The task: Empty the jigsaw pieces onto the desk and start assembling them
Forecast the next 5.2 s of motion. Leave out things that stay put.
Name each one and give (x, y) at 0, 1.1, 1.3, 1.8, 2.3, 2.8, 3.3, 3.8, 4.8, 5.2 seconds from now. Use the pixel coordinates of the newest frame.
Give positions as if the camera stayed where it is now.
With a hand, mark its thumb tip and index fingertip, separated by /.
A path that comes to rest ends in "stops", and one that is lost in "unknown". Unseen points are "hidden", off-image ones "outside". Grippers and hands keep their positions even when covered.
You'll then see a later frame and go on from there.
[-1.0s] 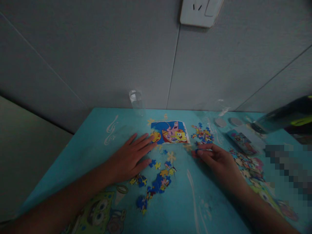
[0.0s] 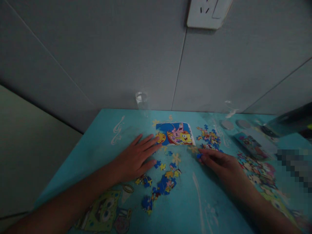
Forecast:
blue jigsaw piece: (199, 156) (198, 157) (196, 158) (188, 158) (187, 156) stops
right hand: (202, 156)/(198, 152) (201, 157)/(198, 153) (200, 158)/(197, 156) (194, 156)/(188, 151) (192, 160)/(186, 157) (183, 169)/(177, 161) (175, 172)/(171, 165) (193, 171)/(185, 168) (174, 183)/(170, 180) (176, 182)/(169, 177)

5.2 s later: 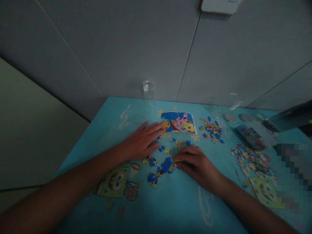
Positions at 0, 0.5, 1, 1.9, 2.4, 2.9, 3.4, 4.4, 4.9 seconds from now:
yellow jigsaw piece: (176, 161) (167, 178) (156, 200) stops
left hand: (160, 145)/(167, 131) (158, 141)/(166, 129) (151, 160)/(151, 153) (151, 175)/(157, 171) (147, 163)/(153, 155) (141, 149)/(147, 144) (133, 147)/(141, 141) (146, 165)/(150, 153) (148, 160)/(153, 154)
right hand: (179, 164)/(173, 160) (168, 193)/(161, 195) (160, 210)/(157, 201) (181, 176)/(171, 168) (173, 189)/(163, 175) (176, 197)/(167, 185) (177, 196)/(168, 189) (178, 195)/(169, 189) (193, 176)/(185, 171)

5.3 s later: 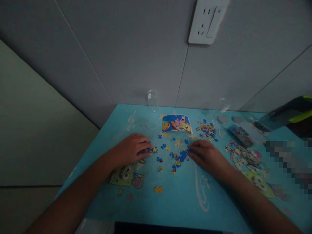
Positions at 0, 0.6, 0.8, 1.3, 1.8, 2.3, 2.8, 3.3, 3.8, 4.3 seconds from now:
blue jigsaw piece: (188, 151) (192, 152) (192, 152) (192, 152) (191, 153) (191, 152) (190, 152) (178, 160) (176, 164) (175, 164)
blue and pink jigsaw piece: hidden hidden hidden hidden hidden (154, 145) (154, 145) (171, 162) (172, 165) (173, 168)
left hand: (149, 155)/(152, 149) (149, 156)/(153, 150) (149, 157)/(153, 151) (149, 156)/(155, 151) (150, 157)/(155, 151) (151, 156)/(155, 150) (151, 153)/(156, 148) (171, 164)/(172, 164) (175, 171)/(175, 167) (174, 172)/(178, 160)
right hand: (192, 154)/(188, 150) (194, 154)/(192, 152) (194, 154)/(193, 152) (196, 152)/(193, 150) (194, 153)/(190, 152) (194, 153)/(190, 152) (194, 153)/(189, 151) (183, 160)/(180, 155) (177, 163)/(176, 162) (177, 165)/(177, 165)

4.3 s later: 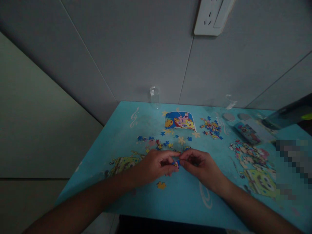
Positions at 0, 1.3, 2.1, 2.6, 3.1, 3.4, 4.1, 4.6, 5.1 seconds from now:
blue jigsaw piece: (178, 161) hidden (199, 144) (202, 138) (198, 139) (191, 140) (195, 140) stops
blue and pink jigsaw piece: (176, 164) hidden (191, 144) (190, 139) hidden hidden hidden hidden hidden
left hand: (178, 169)/(181, 157) (183, 164)/(185, 151) (191, 139)/(191, 137) (191, 151)/(193, 145) (199, 163)/(203, 157) (193, 150)/(191, 149) (192, 151)/(195, 143) (192, 151)/(196, 143) (194, 153)/(198, 143)
right hand: (181, 162)/(180, 162) (183, 163)/(181, 162) (196, 144)/(195, 143) (204, 138)/(204, 135) (200, 138)/(199, 137) (193, 141)/(191, 139) (201, 141)/(194, 140) (206, 142)/(201, 140) (205, 146)/(201, 143)

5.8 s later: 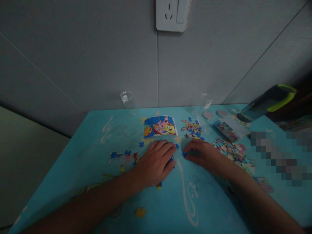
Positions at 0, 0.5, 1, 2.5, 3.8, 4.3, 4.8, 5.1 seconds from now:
left hand: (176, 163)/(180, 149) (176, 163)/(180, 149) (165, 152)/(172, 146) (132, 166)/(140, 171) (147, 172)/(156, 165) (152, 167)/(153, 163) (150, 167)/(151, 165) (148, 166)/(150, 163)
right hand: (187, 156)/(183, 153) (188, 153)/(183, 147) (187, 163)/(180, 161) (185, 170)/(177, 170) (177, 163)/(173, 161) (178, 162)/(176, 162) (179, 160)/(176, 160) (180, 159)/(177, 160)

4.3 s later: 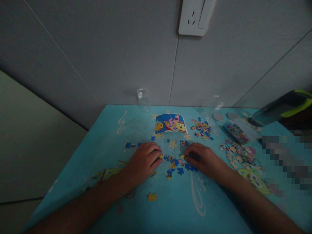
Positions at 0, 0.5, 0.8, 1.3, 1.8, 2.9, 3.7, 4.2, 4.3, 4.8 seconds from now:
yellow and blue jigsaw piece: (182, 157) (182, 155) (183, 154) (183, 154) hidden (184, 154) (185, 157) (176, 185) stops
left hand: (163, 160)/(164, 156) (161, 159)/(162, 157) (159, 158)/(162, 156) (160, 160)/(163, 157) (160, 160)/(163, 157) (159, 160)/(163, 157) (159, 161)/(163, 158) (160, 164)/(164, 163) (160, 165)/(164, 164) (162, 170)/(167, 167)
right hand: (187, 157)/(186, 157) (189, 155)/(186, 156) (189, 154)/(186, 155) (189, 154)/(185, 155) (169, 183)/(167, 174) (196, 150)/(192, 150) (189, 158)/(188, 157) (176, 175)/(172, 173) (176, 167)/(171, 162) (183, 156)/(181, 154)

